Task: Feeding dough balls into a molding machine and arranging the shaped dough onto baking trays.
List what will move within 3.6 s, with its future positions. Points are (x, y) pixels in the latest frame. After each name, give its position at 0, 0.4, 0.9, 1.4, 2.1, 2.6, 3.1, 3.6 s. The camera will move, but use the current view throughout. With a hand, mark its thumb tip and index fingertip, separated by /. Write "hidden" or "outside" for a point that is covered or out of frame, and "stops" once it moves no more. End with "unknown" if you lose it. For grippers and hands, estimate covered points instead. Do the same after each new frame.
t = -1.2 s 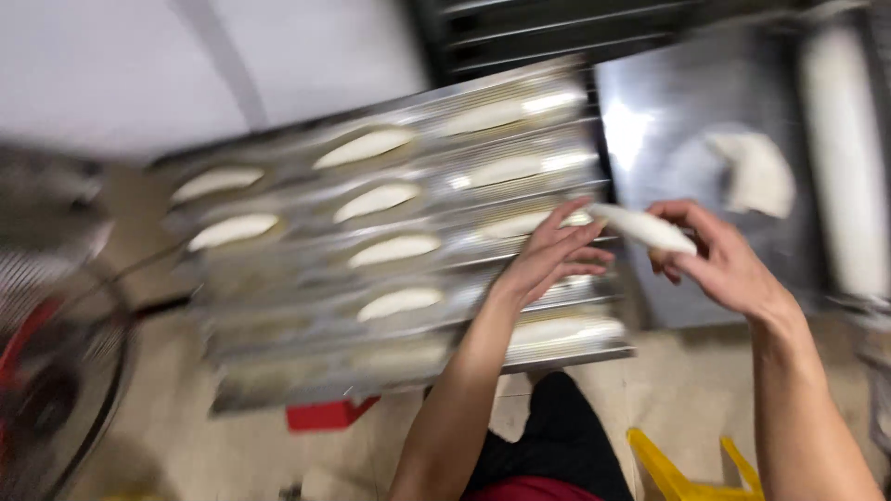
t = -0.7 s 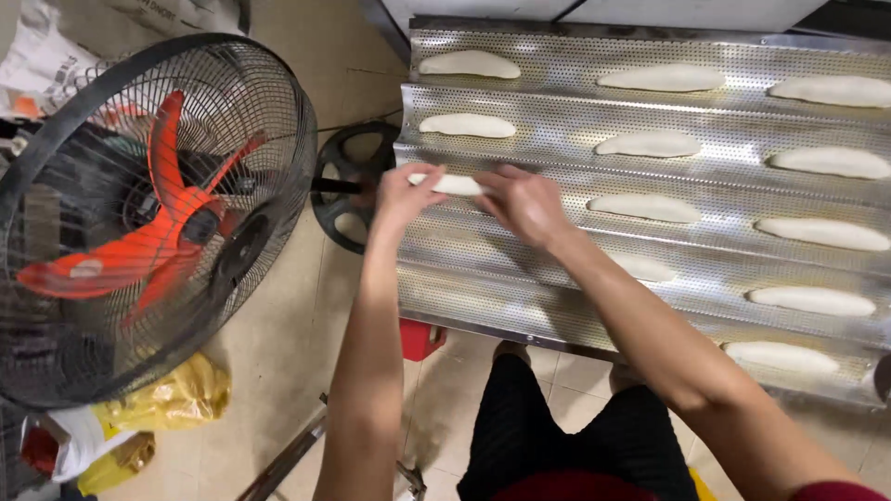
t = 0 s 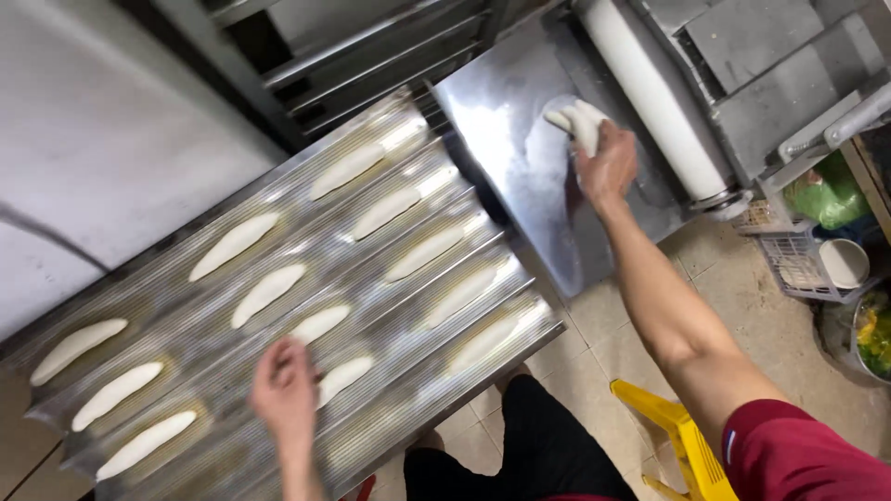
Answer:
shaped white dough roll: (586, 129) (572, 139) (251, 447) (191, 474) stops
shaped white dough roll: hidden hidden hidden (536, 190) (610, 112) (457, 327) outside outside
left hand: (292, 348)/(282, 341) (486, 246)/(471, 231) (230, 452)/(241, 436) (166, 488)/(158, 492) (485, 279)/(473, 267) (428, 314)/(431, 298) outside outside
right hand: (579, 139)/(600, 124) (577, 157)/(575, 139) (267, 460)/(256, 433) (301, 366)/(295, 347) (595, 128)/(617, 116) (475, 330)/(453, 298) outside (428, 310)/(419, 295)

